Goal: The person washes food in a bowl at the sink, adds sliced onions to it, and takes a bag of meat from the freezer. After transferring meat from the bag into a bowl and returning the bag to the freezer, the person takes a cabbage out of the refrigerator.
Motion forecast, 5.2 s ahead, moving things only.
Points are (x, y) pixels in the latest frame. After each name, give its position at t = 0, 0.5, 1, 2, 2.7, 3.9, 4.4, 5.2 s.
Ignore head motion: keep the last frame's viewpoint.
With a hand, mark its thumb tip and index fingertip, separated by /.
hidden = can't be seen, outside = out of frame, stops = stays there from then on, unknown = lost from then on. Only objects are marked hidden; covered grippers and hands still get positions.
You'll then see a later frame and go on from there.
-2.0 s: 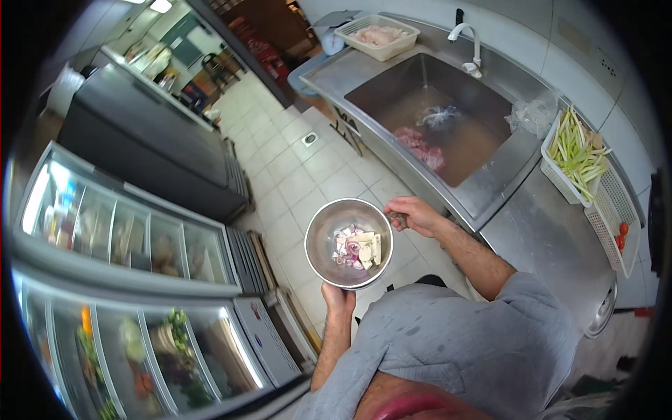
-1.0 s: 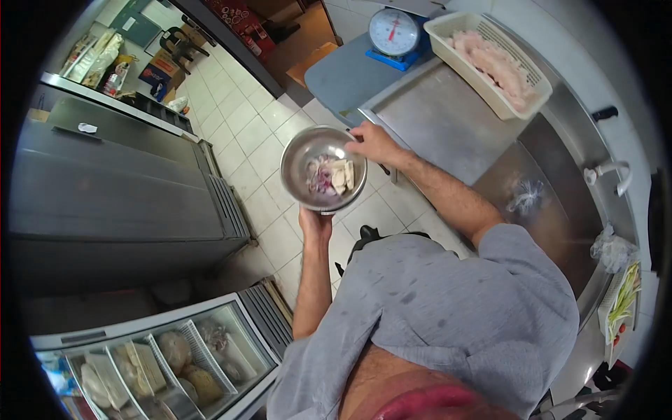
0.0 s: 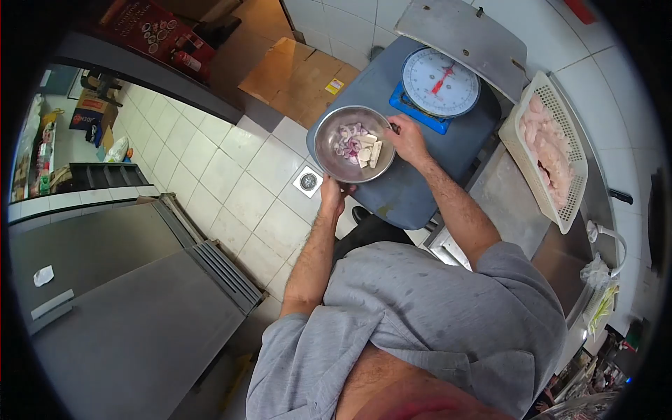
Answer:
steel bowl with sliced onions: (354, 145) (362, 151) stops
grey freezer door: (142, 338) (142, 338) (142, 338) (142, 338) (48, 310) hidden hidden hidden
left hand: (331, 168)/(337, 163) (339, 165)/(334, 175) (266, 255)/(269, 256) (106, 315)/(105, 319) (54, 295)/(58, 299) (130, 385)/(130, 390) unknown
right hand: (387, 132)/(386, 122) (384, 124)/(381, 118) (270, 134)/(266, 127) (50, 307)/(51, 307) (66, 259)/(66, 261) unknown

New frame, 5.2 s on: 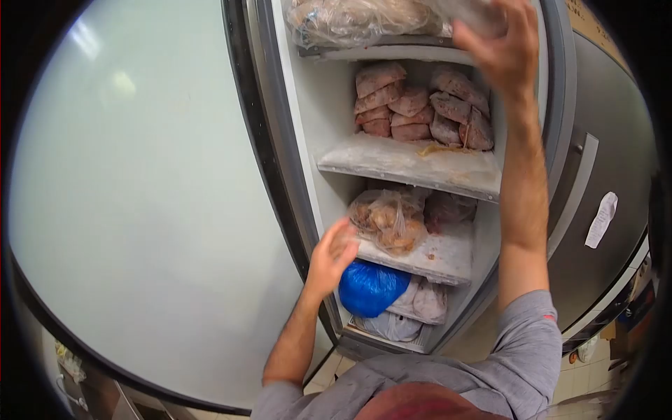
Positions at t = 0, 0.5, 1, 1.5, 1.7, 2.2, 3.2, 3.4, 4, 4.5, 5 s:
translucent white plastic bag of meat: (470, 15) (326, 341) outside outside outside outside outside outside outside outside outside
right hand: (467, 17)/outside (367, 373)/(361, 367) outside outside outside outside outside outside outside outside outside

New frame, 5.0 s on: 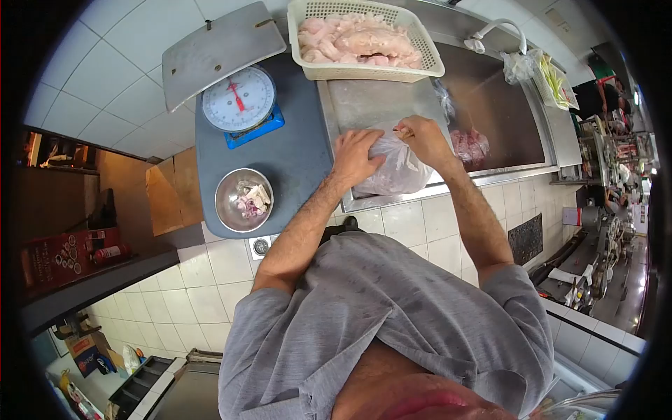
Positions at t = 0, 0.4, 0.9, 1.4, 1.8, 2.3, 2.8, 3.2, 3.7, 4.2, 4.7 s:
translucent white plastic bag of meat: (395, 168) (394, 164) (394, 164) (394, 164) (394, 164) (400, 173) (388, 168) (386, 167) (381, 163) (389, 170) (402, 175)
handful of meat strips: (403, 133) (404, 127) (399, 90) (295, 166) (250, 207) stops
left hand: (383, 158)/(381, 132) (401, 138)/(398, 119) (387, 103)/(388, 90) (236, 212)/(243, 208) (249, 197)/(236, 193) (381, 171)/(375, 129) (376, 164)/(360, 122) (374, 169)/(362, 120) (377, 170)/(364, 119) (373, 168)/(363, 119) (391, 160)/(384, 121)
right hand: (406, 137)/(399, 132) (409, 128)/(404, 119) (394, 93)/(382, 85) (245, 225)/(242, 224) (371, 114)/(366, 105) (396, 154)/(396, 151) (374, 139)/(374, 133) (368, 133)/(369, 129) (360, 123)/(364, 121) (373, 147)/(372, 142) (391, 138)/(392, 136)

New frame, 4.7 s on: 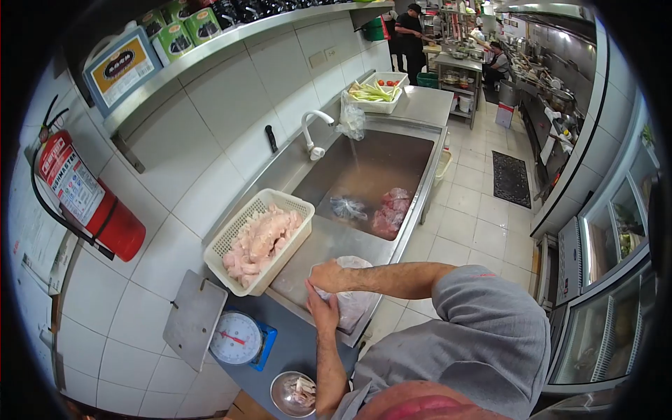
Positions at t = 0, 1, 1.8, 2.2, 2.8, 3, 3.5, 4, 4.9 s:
translucent white plastic bag of meat: (350, 296) (332, 300) (332, 300) (332, 300) (332, 300) (335, 298) (338, 300) (339, 301) (331, 302)
handful of meat strips: hidden (322, 272) (276, 335) (302, 397) stops
left hand: (335, 296)/(307, 283) (330, 290)/(302, 272) (277, 353)/(255, 346) (300, 406)/(285, 401) (301, 349)/(283, 342) (343, 314)/(308, 300) (349, 318)/(304, 308) (353, 316)/(305, 305) (349, 313)/(306, 303)
right hand: (321, 286)/(321, 283) (319, 274)/(306, 273) (272, 346)/(262, 344) (299, 399)/(288, 403) (310, 264)/(306, 263) (330, 278)/(327, 278) (331, 293)/(328, 293) (332, 300)/(329, 299) (318, 271)/(315, 266)

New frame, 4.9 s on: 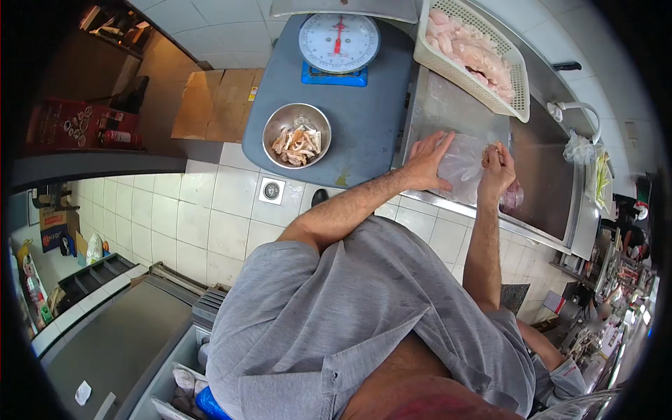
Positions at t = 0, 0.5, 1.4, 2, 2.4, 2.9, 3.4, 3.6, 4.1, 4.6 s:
translucent white plastic bag of meat: (462, 170) (467, 172) (451, 158) (469, 167) (466, 169) (459, 171) (460, 171) (461, 171) (453, 168) (460, 165)
handful of meat strips: (491, 153) (506, 139) (291, 138) hidden hidden hidden hidden hidden hidden hidden
left hand: (447, 190)/(448, 133) (470, 173)/(473, 131) (285, 154)/(275, 140) (445, 184)/(454, 140) (441, 186)/(441, 130) (440, 183)/(435, 128) (441, 177)/(435, 127) (439, 173)/(436, 125) (430, 168)/(443, 129) (433, 168)/(442, 134)
right hand: (491, 147)/(492, 141) (517, 131)/(516, 130) (332, 101)/(325, 95) (463, 157)/(461, 154) (455, 154)/(453, 147) (453, 150)/(450, 145) (453, 153)/(452, 151) (450, 157)/(447, 153) (451, 163)/(449, 160) (452, 157)/(452, 155)

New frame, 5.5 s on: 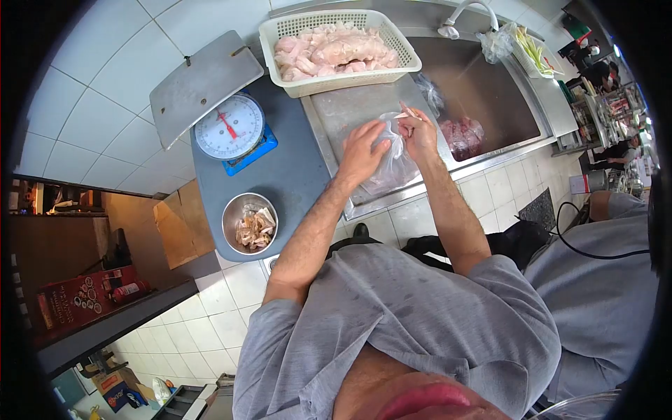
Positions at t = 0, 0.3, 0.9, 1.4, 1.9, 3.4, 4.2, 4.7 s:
translucent white plastic bag of meat: (388, 160) (391, 153) (395, 149) (395, 149) (387, 151) outside hidden hidden
handful of meat strips: (412, 113) (399, 102) (245, 223) (254, 220) hidden hidden hidden hidden
left hand: (389, 150)/(380, 123) (373, 160)/(361, 137) (276, 247)/(272, 243) (285, 228)/(280, 224) (274, 255)/(269, 253) outside unknown
right hand: (403, 119)/(404, 110) (390, 112)/(386, 100) (256, 227)/(245, 228) (309, 174)/(293, 155) (397, 134)/(399, 129) unknown

